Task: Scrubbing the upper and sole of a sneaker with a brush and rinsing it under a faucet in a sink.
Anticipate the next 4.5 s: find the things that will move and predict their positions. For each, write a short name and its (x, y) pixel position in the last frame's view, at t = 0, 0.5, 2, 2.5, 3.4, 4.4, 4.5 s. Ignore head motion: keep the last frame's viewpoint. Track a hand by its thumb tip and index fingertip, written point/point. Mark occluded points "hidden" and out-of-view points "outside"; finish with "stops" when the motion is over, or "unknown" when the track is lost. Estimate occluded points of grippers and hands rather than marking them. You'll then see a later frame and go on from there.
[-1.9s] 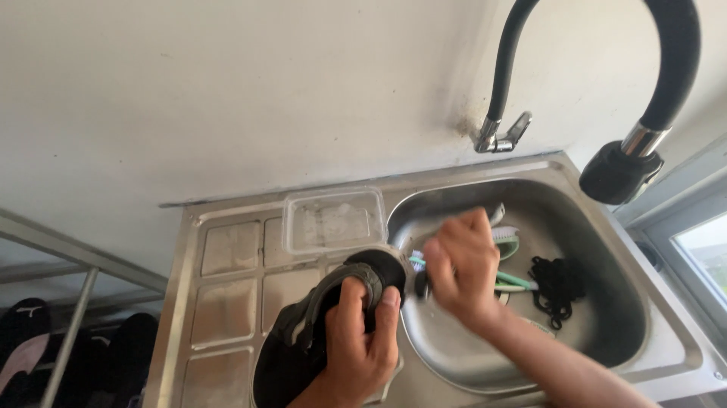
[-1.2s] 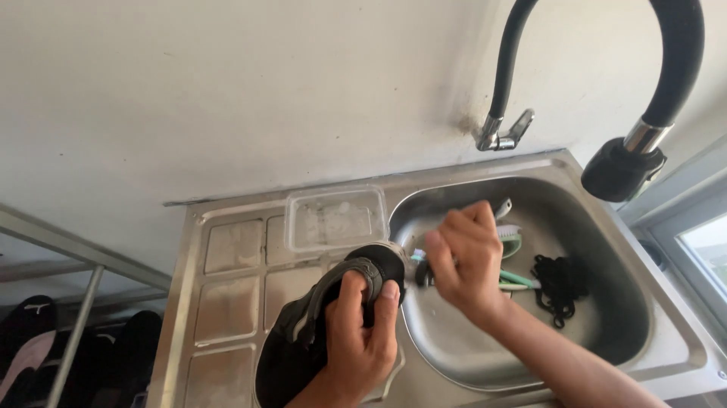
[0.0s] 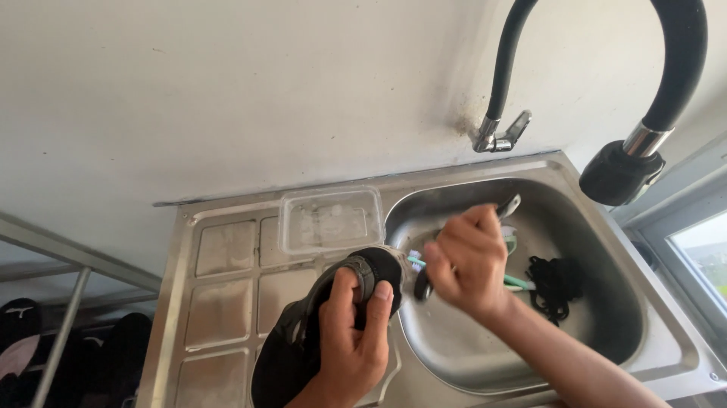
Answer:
black sneaker with white sole: (315, 333) (318, 331) (327, 329) (322, 328) (328, 322) (538, 272) (562, 263)
black long-handled brush: (462, 247) (467, 247) (449, 271) (444, 271) (465, 240) (554, 157) (548, 155)
left hand: (383, 287)/(368, 310) (386, 287)/(369, 311) (380, 261)/(378, 273) (368, 255)/(367, 266) (355, 245)/(354, 258) (562, 224)/(559, 222) (576, 212)/(571, 206)
right hand: (431, 244)/(446, 270) (434, 245)/(448, 269) (404, 272)/(430, 283) (404, 276)/(424, 279) (411, 261)/(425, 273) (562, 108)/(519, 120) (563, 104)/(520, 113)

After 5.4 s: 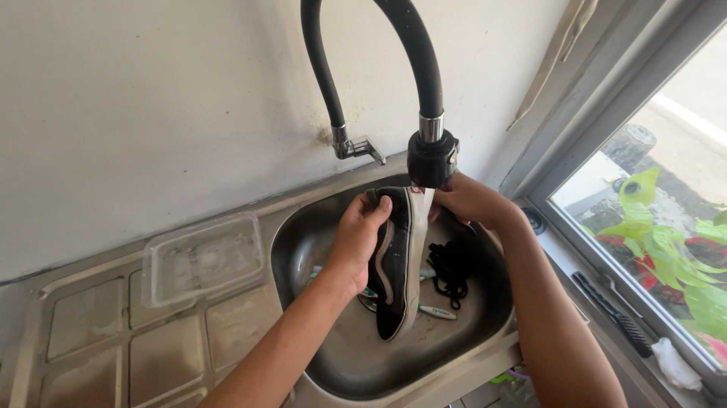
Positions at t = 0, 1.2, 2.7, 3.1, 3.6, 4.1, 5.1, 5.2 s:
black sneaker with white sole: (398, 258) (390, 277) (289, 345) (282, 338) (304, 331) (387, 249) (391, 245) (392, 246)
black long-handled brush: hidden (428, 241) (392, 188) (398, 176) (388, 181) (434, 241) (448, 242) (449, 243)
chrome faucet lever: (373, 152) (373, 152) (368, 150) (362, 135) (360, 138) (370, 150) stops
left hand: (389, 196)/(388, 201) (396, 246)/(393, 252) (268, 318)/(274, 328) (269, 316)/(254, 343) (293, 303)/(282, 336) (395, 184)/(397, 198) (399, 187)/(388, 188) (407, 217)/(391, 211)
right hand: (423, 190)/(417, 197) (409, 235)/(402, 233) (377, 137)/(383, 157) (388, 112)/(385, 143) (370, 112)/(375, 154) (418, 162)/(415, 184) (405, 197)/(402, 195) (404, 199)/(400, 195)

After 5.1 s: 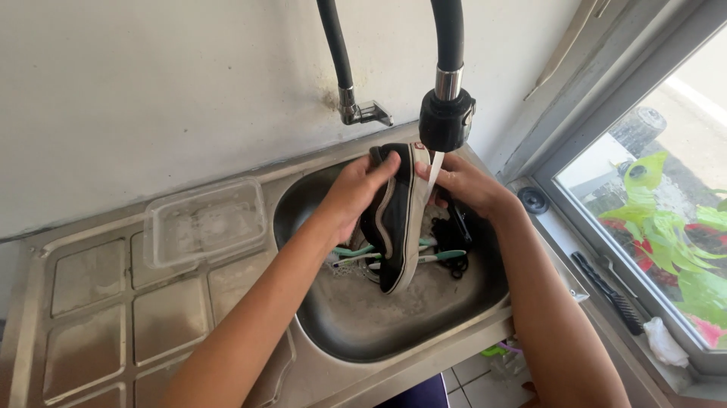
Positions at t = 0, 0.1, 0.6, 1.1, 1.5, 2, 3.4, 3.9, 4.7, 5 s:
black sneaker with white sole: (398, 215) (399, 216) (340, 264) (314, 283) (317, 286) (315, 284) (302, 249) (237, 331) (241, 322) (248, 314)
black long-handled brush: (456, 215) (456, 216) (418, 162) (405, 156) (394, 220) (396, 207) (325, 125) (349, 186) (282, 249) (278, 245)
chrome faucet lever: (381, 114) (381, 114) (376, 117) (371, 96) stops
left hand: (411, 152)/(398, 156) (417, 185)/(399, 180) (329, 225)/(332, 222) (309, 267)/(311, 276) (308, 265)/(304, 287) (313, 268)/(305, 290) (292, 221)/(295, 231) (252, 270)/(263, 269) (250, 271)/(266, 253) (252, 273)/(272, 255)
right hand: (414, 167)/(410, 166) (413, 169)/(409, 165) (401, 113)/(382, 132) (387, 118)/(381, 103) (390, 228)/(384, 214) (396, 221)/(399, 207) (307, 142)/(306, 124) (338, 178)/(342, 193) (239, 277)/(294, 264) (246, 271)/(293, 265)

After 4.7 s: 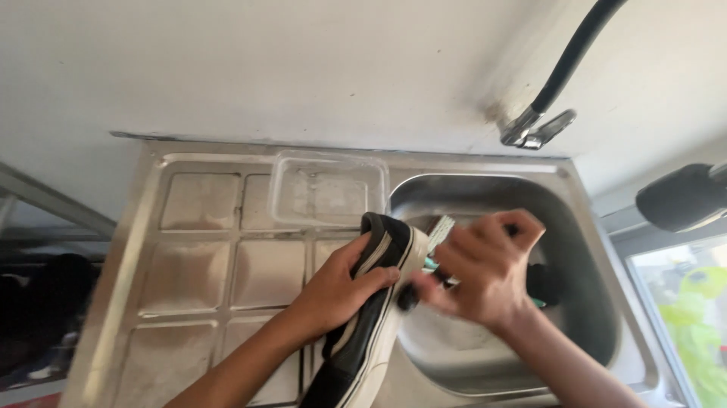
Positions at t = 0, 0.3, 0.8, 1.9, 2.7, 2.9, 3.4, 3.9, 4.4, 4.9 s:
black long-handled brush: (460, 263) (458, 258) (459, 262) (449, 293) (465, 260) (459, 273) (448, 303) (451, 300) (444, 298) (475, 248)
right hand: (414, 278)/(457, 279) (426, 275)/(457, 281) (427, 269)/(456, 280) (423, 293)/(449, 304) (439, 272)/(454, 285) (431, 281)/(452, 294) (426, 299)/(449, 307) (432, 289)/(450, 302) (429, 282)/(443, 298) (444, 241)/(458, 264)

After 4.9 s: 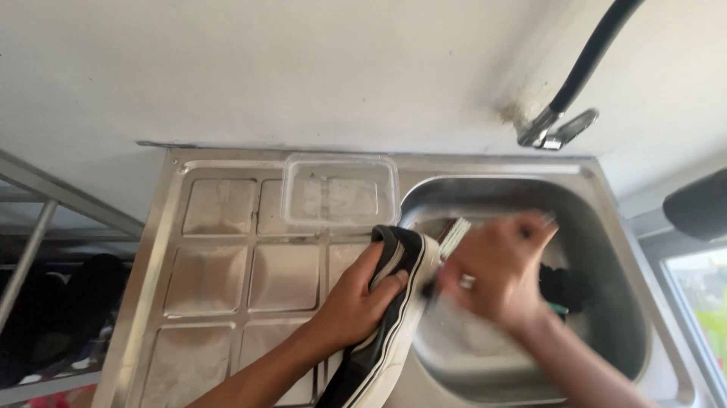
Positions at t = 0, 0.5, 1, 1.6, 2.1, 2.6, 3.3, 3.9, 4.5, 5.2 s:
black sneaker with white sole: (384, 320) (384, 321) (383, 316) (380, 324) (381, 320) (380, 321) (375, 335) (380, 336) (382, 326) (385, 327)
black long-handled brush: (486, 258) (480, 247) (474, 245) (484, 214) (485, 219) (481, 255) (464, 318) (477, 280) (473, 304) (499, 243)
left hand: (403, 271)/(415, 251) (406, 272)/(416, 249) (405, 271)/(417, 254) (400, 272)/(411, 266) (393, 285)/(382, 287) (392, 282)/(398, 284) (388, 281)/(396, 285) (392, 279)/(391, 286) (402, 270)/(403, 238) (402, 273)/(403, 240)
right hand: (455, 250)/(469, 274) (446, 242)/(459, 261) (444, 233)/(458, 253) (433, 218)/(455, 242) (433, 228)/(452, 248) (441, 258)/(457, 285) (430, 304)/(443, 341) (448, 281)/(452, 295) (437, 294)/(452, 302) (453, 246)/(468, 258)

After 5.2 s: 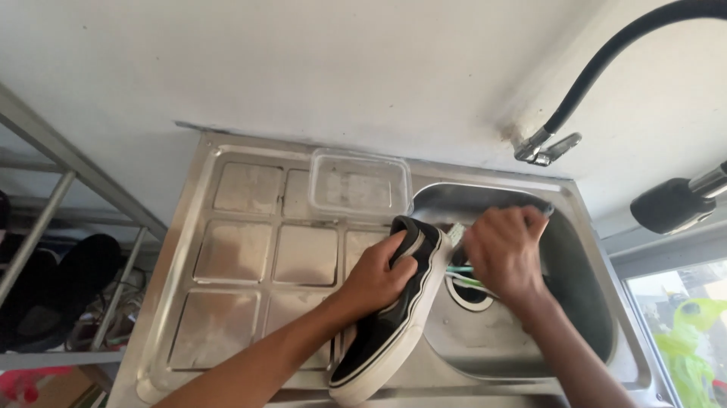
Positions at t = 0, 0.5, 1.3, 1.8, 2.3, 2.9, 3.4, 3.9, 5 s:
black sneaker with white sole: (395, 308) (396, 312) (391, 307) (391, 309) (398, 311) (416, 328) (440, 331) (445, 336) (444, 338)
black long-handled brush: (502, 236) (490, 254) (451, 292) (450, 298) (478, 287) (486, 398) (527, 390) outside (535, 358)
left hand: (415, 260)/(414, 234) (415, 261)/(414, 243) (410, 261)/(408, 264) (407, 261)/(406, 264) (412, 263)/(411, 264) outside/(413, 333) outside/(467, 376) outside/(471, 377) outside/(459, 370)
right hand: (463, 236)/(473, 249) (453, 249)/(465, 267) (419, 279)/(437, 307) (418, 284)/(438, 311) (447, 275)/(457, 306) (500, 383)/(452, 395) (518, 401)/(490, 404) outside (499, 387)/(488, 380)

